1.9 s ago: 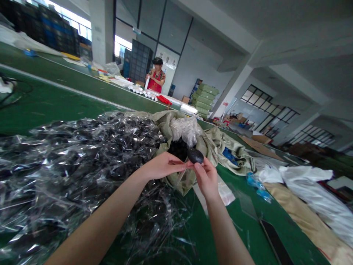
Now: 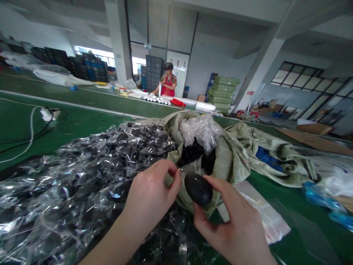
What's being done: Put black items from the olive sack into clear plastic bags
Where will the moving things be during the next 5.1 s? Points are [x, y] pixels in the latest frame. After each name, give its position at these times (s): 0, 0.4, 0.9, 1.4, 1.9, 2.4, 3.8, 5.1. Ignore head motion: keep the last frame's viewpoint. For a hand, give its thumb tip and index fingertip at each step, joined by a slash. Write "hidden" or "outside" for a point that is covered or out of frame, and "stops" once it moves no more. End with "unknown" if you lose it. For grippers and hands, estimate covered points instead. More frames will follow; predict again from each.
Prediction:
black oval item: [198, 189] [215, 193] [209, 189] [219, 201] [199, 191] [192, 180] [187, 177] [185, 166]
clear plastic bag: [183, 177] [180, 169] [191, 173] [193, 174] [184, 181] [185, 181] [185, 176] [182, 168]
left hand: [175, 172]/[174, 178] [172, 169]/[170, 175] [180, 177]/[179, 182] [179, 180]/[178, 187] [173, 172]/[171, 176] [175, 173]/[174, 174] [179, 171]/[179, 171] [173, 162]/[176, 164]
right hand: [202, 203]/[201, 182] [210, 193]/[210, 188] [195, 185]/[196, 188] [206, 191]/[207, 196] [193, 186]/[195, 186] [194, 191]/[200, 172] [187, 184]/[190, 175] [188, 178]/[193, 161]

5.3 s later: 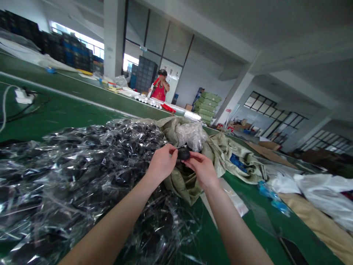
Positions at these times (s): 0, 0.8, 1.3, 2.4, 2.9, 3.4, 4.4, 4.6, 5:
black oval item: [184, 154] [178, 157] [178, 159] [180, 160] [177, 159] [174, 165] [174, 164] [174, 165] [174, 167]
clear plastic bag: [181, 156] [179, 156] [179, 159] [182, 159] [182, 160] [178, 162] stops
left hand: [175, 150]/[177, 153] [171, 151]/[171, 154] [173, 151]/[174, 154] [177, 156]/[178, 152] [183, 156]/[184, 153] [179, 151]/[179, 154] [176, 150]/[177, 153] [177, 150]/[178, 153] [176, 153]/[176, 155]
right hand: [186, 157]/[187, 153] [186, 148]/[185, 145] [184, 153]/[181, 152] [187, 150]/[188, 152] [184, 154]/[185, 156] [190, 170]/[189, 171] [179, 173]/[177, 174] [179, 172]/[177, 174] [182, 172]/[182, 175]

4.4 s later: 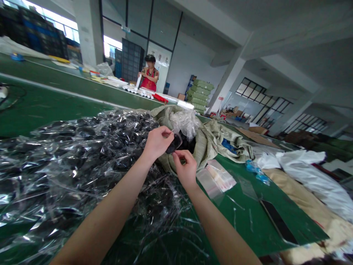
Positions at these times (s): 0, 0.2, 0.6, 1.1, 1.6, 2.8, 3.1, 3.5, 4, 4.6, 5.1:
black oval item: [171, 146] [171, 147] [171, 150] [174, 149] [176, 152] [175, 151] [176, 154] [181, 154] [180, 158] [183, 159] [183, 158]
clear plastic bag: [174, 144] [174, 145] [173, 146] [176, 145] [179, 148] [178, 146] [177, 149] [182, 149] [181, 152] stops
left hand: [172, 134]/[173, 137] [173, 134]/[173, 137] [172, 138]/[172, 140] [173, 140]/[172, 142] [174, 138]/[173, 140] [175, 130]/[172, 138] [170, 132]/[169, 138] [181, 138]/[181, 133] [181, 139]/[181, 139] [182, 142]/[181, 144] [183, 143]/[183, 142]
right hand: [176, 154]/[174, 155] [176, 153]/[174, 156] [179, 153]/[178, 156] [182, 149]/[183, 151] [189, 146]/[189, 149] [191, 140]/[189, 144] [188, 140]/[185, 141] [186, 142]/[184, 141] [184, 143]/[181, 143] [186, 145]/[181, 146] [186, 145]/[181, 146]

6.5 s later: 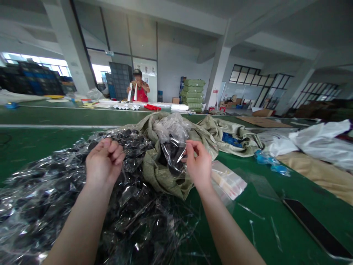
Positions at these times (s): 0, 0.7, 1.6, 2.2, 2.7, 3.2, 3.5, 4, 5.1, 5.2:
black oval item: [175, 166] [169, 167] [165, 165] [163, 163] [168, 162] [170, 166] [169, 166] [167, 166] [169, 164] [169, 163]
clear plastic bag: [175, 155] [173, 157] [170, 157] [166, 157] [168, 159] stops
left hand: [118, 140]/[112, 146] [162, 155]/[164, 160] [157, 151]/[158, 154] [153, 150]/[152, 152] [160, 157]/[161, 156] [159, 158]/[160, 152] [159, 156]/[160, 156] [159, 156]/[159, 155] [163, 158]/[162, 169] [162, 158]/[160, 169]
right hand: [189, 145]/[186, 143] [188, 143]/[185, 143] [186, 144]/[184, 142] [178, 149]/[178, 149] [178, 148]/[178, 147] [180, 147]/[179, 147] [180, 147]/[179, 147] [175, 154]/[175, 156] [179, 155]/[175, 154] [181, 154]/[176, 153]

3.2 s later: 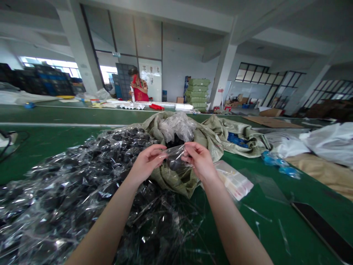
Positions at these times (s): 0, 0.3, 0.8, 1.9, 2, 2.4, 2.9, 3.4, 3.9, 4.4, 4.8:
black oval item: [176, 163] [175, 164] [174, 164] [175, 162] [175, 160] [177, 160] [179, 168] [129, 141] hidden hidden hidden
clear plastic bag: [176, 158] [175, 158] [174, 161] [174, 160] [175, 159] [175, 158] [179, 166] [130, 141] hidden hidden hidden
left hand: [166, 155]/[166, 150] [166, 154]/[166, 154] [165, 154]/[165, 153] [170, 156]/[168, 166] [169, 156]/[166, 166] [169, 156]/[167, 167] [172, 171]/[173, 172] [133, 144]/[134, 137] [170, 154]/[168, 153] [180, 167]/[176, 162] [187, 169]/[184, 165]
right hand: [187, 146]/[186, 145] [186, 145]/[185, 145] [181, 153]/[181, 155] [185, 153]/[181, 152] [187, 153]/[183, 151] [183, 157]/[183, 152] [189, 164]/[187, 158] [206, 170]/[203, 168] [210, 191]/[213, 186] [215, 196]/[215, 194] [219, 186]/[217, 190]

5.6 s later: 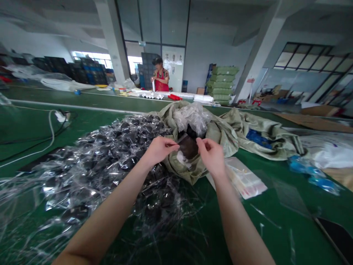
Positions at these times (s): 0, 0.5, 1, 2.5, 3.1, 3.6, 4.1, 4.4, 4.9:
clear plastic bag: [188, 148] [185, 146] [180, 149] [170, 137] [167, 141] [171, 145] [166, 145] [169, 145] [171, 144]
left hand: [179, 146]/[178, 149] [183, 151]/[183, 147] [170, 144]/[171, 144] [160, 137]/[160, 143] [161, 138]/[159, 140] [165, 142]/[163, 142] [162, 143]/[162, 141] [163, 142]/[162, 143] [167, 143]/[165, 146]
right hand: [198, 138]/[196, 147] [183, 146]/[180, 149] [184, 148]/[181, 152] [180, 146]/[182, 157] [186, 136]/[185, 139] [188, 153]/[188, 148] [169, 153]/[172, 149] [174, 154]/[175, 146] [176, 153]/[175, 145]

